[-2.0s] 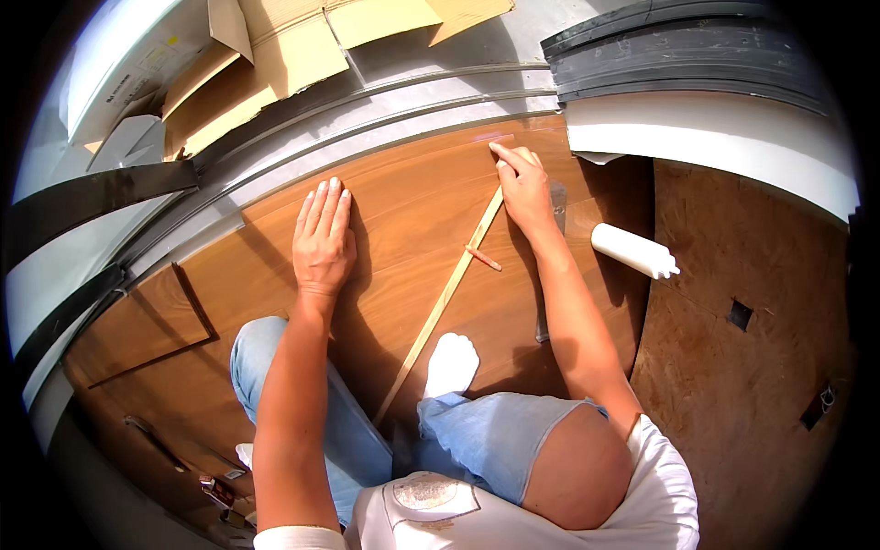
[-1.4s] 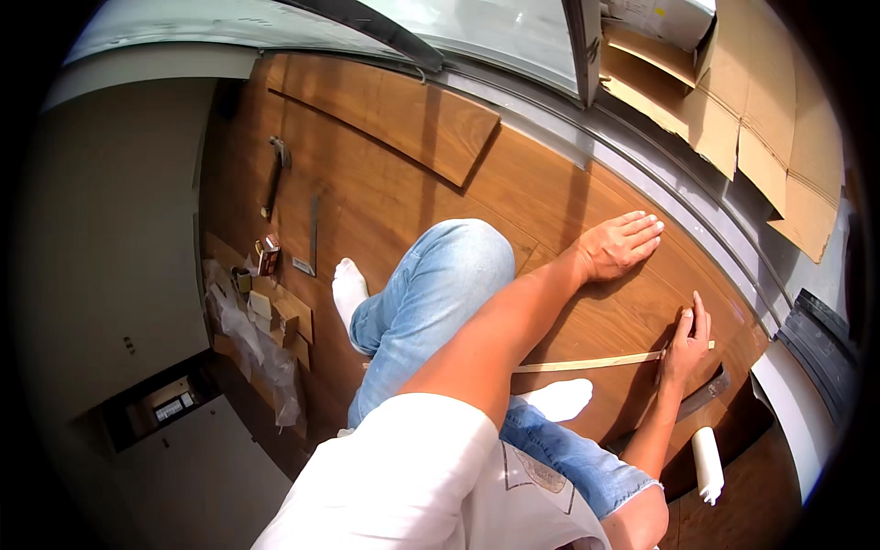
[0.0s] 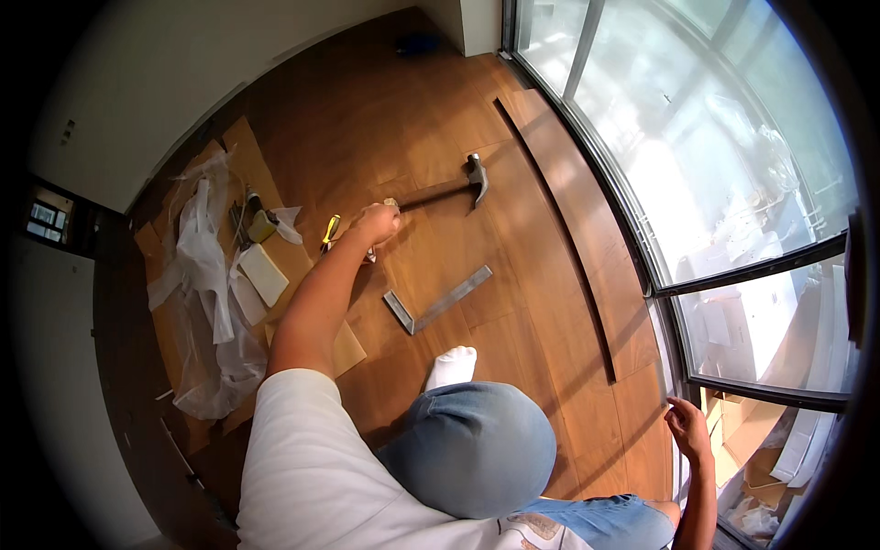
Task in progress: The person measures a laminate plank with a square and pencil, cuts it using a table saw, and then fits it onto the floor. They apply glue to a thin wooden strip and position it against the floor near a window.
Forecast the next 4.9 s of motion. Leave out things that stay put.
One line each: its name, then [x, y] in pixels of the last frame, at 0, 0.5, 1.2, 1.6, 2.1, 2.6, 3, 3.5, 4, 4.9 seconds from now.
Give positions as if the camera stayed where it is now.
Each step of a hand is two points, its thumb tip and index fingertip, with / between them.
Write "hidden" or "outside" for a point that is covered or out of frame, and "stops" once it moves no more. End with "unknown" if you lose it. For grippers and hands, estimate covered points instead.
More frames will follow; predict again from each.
blue cloth: [417, 44] [417, 44] [412, 47] [450, 57] [695, 484] [652, 452] [655, 441] [655, 508] [649, 525] [634, 525]
left hand: [396, 220]/[395, 214] [385, 140]/[372, 131] [388, 147]/[376, 138] [386, 141]/[375, 134] [373, 129]/[370, 133] [430, 166]/[432, 159] [450, 257]/[450, 246] [442, 296]/[440, 278] [410, 301]/[406, 289] [420, 330]/[412, 315]
right hand: [671, 416]/[670, 402] [549, 193]/[545, 188] [419, 62]/[419, 56] [462, 59]/[468, 71] [745, 506]/[739, 498] [649, 454]/[664, 460] [639, 418]/[655, 412] [656, 489]/[666, 492] [658, 509]/[657, 513] [650, 513]/[646, 515]

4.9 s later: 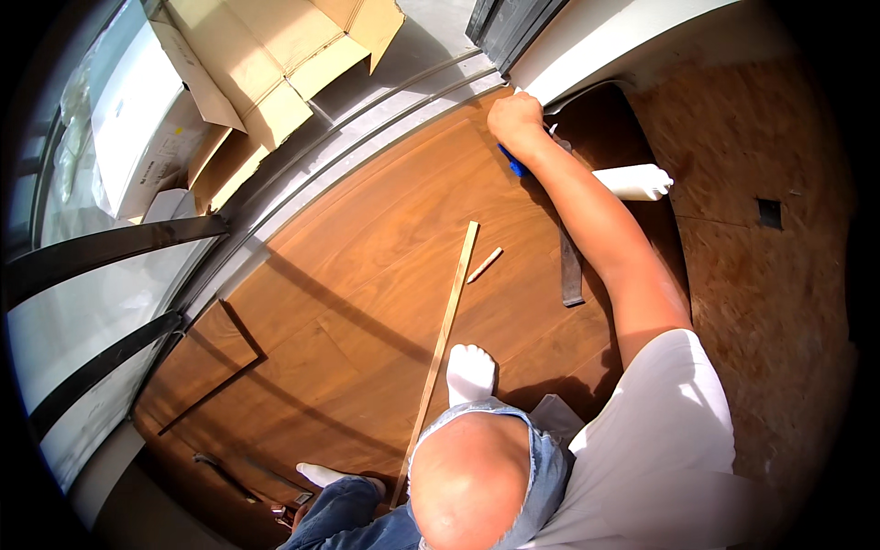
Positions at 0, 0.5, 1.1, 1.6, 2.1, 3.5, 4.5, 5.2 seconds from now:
blue cloth: [516, 159] [515, 202] stops
left hand: [307, 495]/[303, 492] [306, 477]/[302, 474] [294, 453]/[289, 448] [301, 445]/[298, 438] [307, 442]/[301, 432] [305, 246]/[286, 226] [312, 235]/[295, 225] [273, 278]/[256, 268]
right hand: [500, 116]/[508, 118] [487, 140]/[508, 130] [475, 119]/[500, 87] [473, 117]/[500, 83] [475, 117]/[500, 82] [416, 153]/[424, 134] [425, 151]/[425, 134] [414, 147]/[421, 128]

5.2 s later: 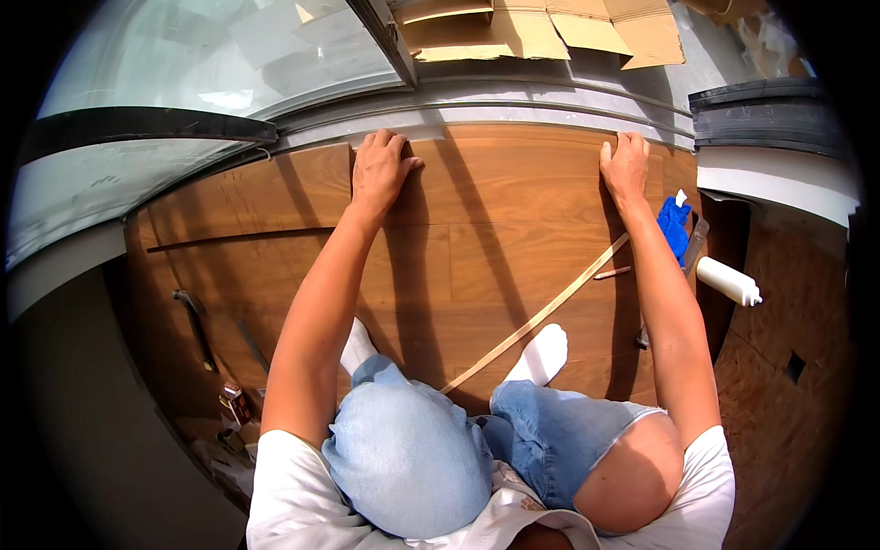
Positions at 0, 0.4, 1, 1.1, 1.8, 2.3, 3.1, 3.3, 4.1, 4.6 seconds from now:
blue cloth: [672, 231] [672, 231] [672, 231] [672, 231] [672, 231] [672, 231] [668, 221] [654, 180] [675, 221] [620, 347]
left hand: [416, 160]/[404, 140] [421, 158]/[406, 143] [420, 160]/[406, 144] [420, 160]/[405, 145] [411, 158]/[404, 134] [337, 223]/[337, 204] [358, 320]/[369, 306] [356, 319]/[365, 304] [349, 323]/[357, 304] [355, 319]/[364, 303]
right hand: [607, 143]/[619, 134] [564, 138]/[560, 124] [566, 138]/[561, 128] [564, 136]/[559, 126] [563, 136]/[560, 126] [566, 141]/[563, 130] [655, 241]/[673, 221] [648, 196]/[663, 177] [677, 201]/[679, 198] [625, 291]/[631, 279]

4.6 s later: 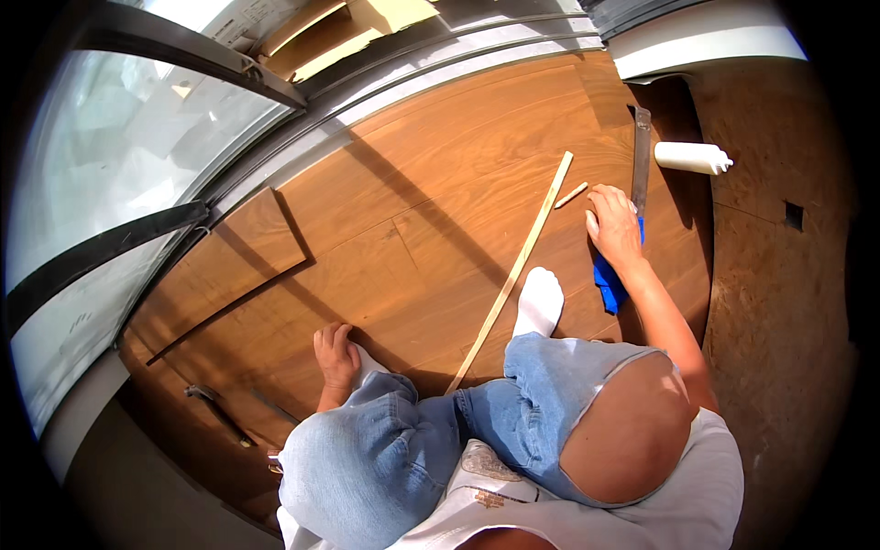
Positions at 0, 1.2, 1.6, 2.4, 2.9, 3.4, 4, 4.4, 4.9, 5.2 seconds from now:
red pencil: [571, 195] [543, 217] [448, 247] hidden hidden hidden hidden hidden hidden hidden
metal try square: [278, 410] [278, 410] [294, 413] [400, 231] [384, 191] [383, 185] [384, 185] [364, 231] [328, 301] [329, 300]
left hand: [350, 343]/[351, 326] [293, 375]/[282, 369] [317, 418]/[302, 418] [373, 246]/[371, 244] [348, 144]/[360, 122] [349, 144]/[366, 126] [353, 143]/[368, 127] [337, 213]/[345, 200] [325, 261]/[337, 260] [324, 259]/[333, 257]
right hand: [594, 212]/[595, 197] [533, 222]/[529, 215] [442, 256]/[442, 241] [410, 226]/[416, 205] [387, 198]/[398, 161] [386, 193]/[394, 157] [386, 193]/[394, 156] [368, 232]/[377, 192] [342, 310]/[345, 270] [342, 306]/[345, 268]

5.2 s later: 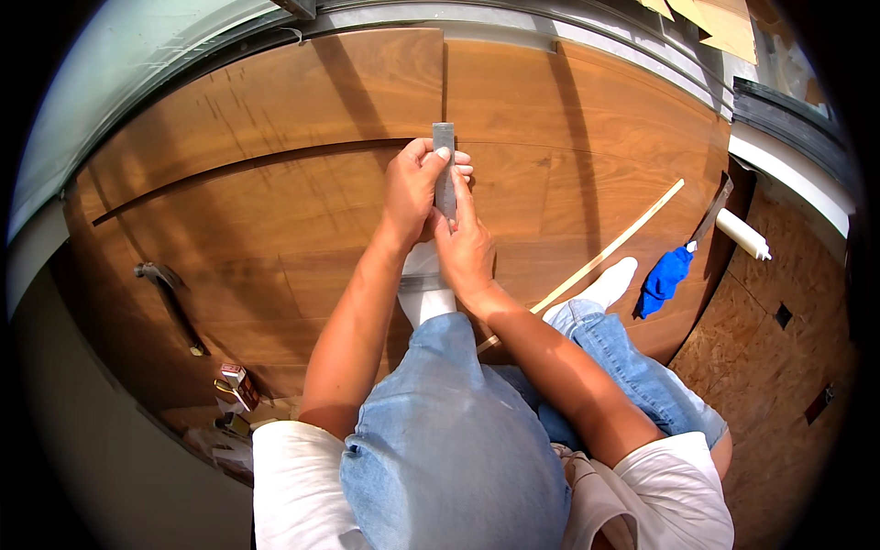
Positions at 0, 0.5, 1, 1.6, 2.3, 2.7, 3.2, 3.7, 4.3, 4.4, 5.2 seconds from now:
red pencil: hidden hidden hidden [509, 121] [449, 122] [448, 122] [445, 120] [482, 82] [472, 70] [475, 79] hidden
metal try square: [444, 201] [443, 202] [445, 200] [444, 210] [445, 208] [447, 210] [446, 208] [394, 237] [244, 234] [227, 227] [273, 241]
brown laminate plank: [259, 106] [259, 106] [259, 106] [259, 106] [259, 106] [259, 106] [259, 106] [259, 106] [237, 115] [251, 109] [309, 102]
left hand: [446, 149]/[453, 151] [446, 148]/[453, 153] [446, 147]/[454, 152] [445, 146]/[455, 147] [448, 146]/[458, 145] [448, 146]/[458, 147] [448, 145]/[458, 147] [373, 173]/[384, 171] [181, 187]/[189, 190] [165, 185]/[177, 182] [244, 161]/[252, 161]
right hand: [432, 213]/[459, 170] [432, 213]/[460, 170] [432, 213]/[460, 170] [522, 88]/[502, 110] [463, 134]/[475, 125] [465, 127]/[480, 126] [460, 123]/[477, 124] [483, 92]/[484, 90] [440, 72]/[460, 96] [441, 74]/[456, 105] [562, 72]/[560, 93]

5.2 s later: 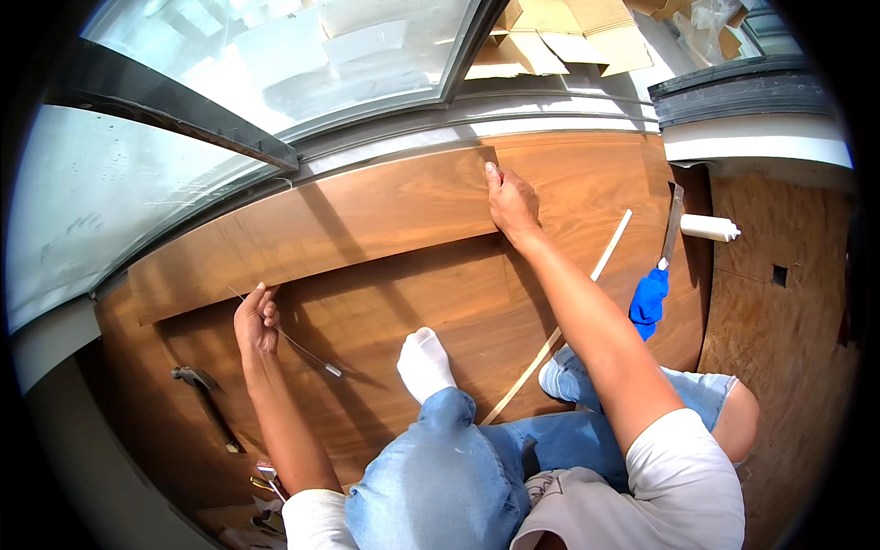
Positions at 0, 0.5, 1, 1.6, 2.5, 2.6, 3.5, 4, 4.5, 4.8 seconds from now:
red pencil: hidden hidden [469, 193] [337, 264] [246, 263] stops
metal try square: [296, 344] [287, 360] [226, 376] [173, 388] [159, 321] stops
brown laminate plank: [311, 228] [310, 219] [286, 233] stops
left hand: [266, 279]/[272, 280] [269, 298]/[276, 314] [242, 446]/[248, 446] [169, 366]/[162, 358] [150, 279]/[142, 274] stops
right hand: [497, 166]/[504, 183] [494, 159]/[510, 171] [467, 196]/[486, 190] [332, 264]/[347, 247] [243, 256]/[240, 254] stops

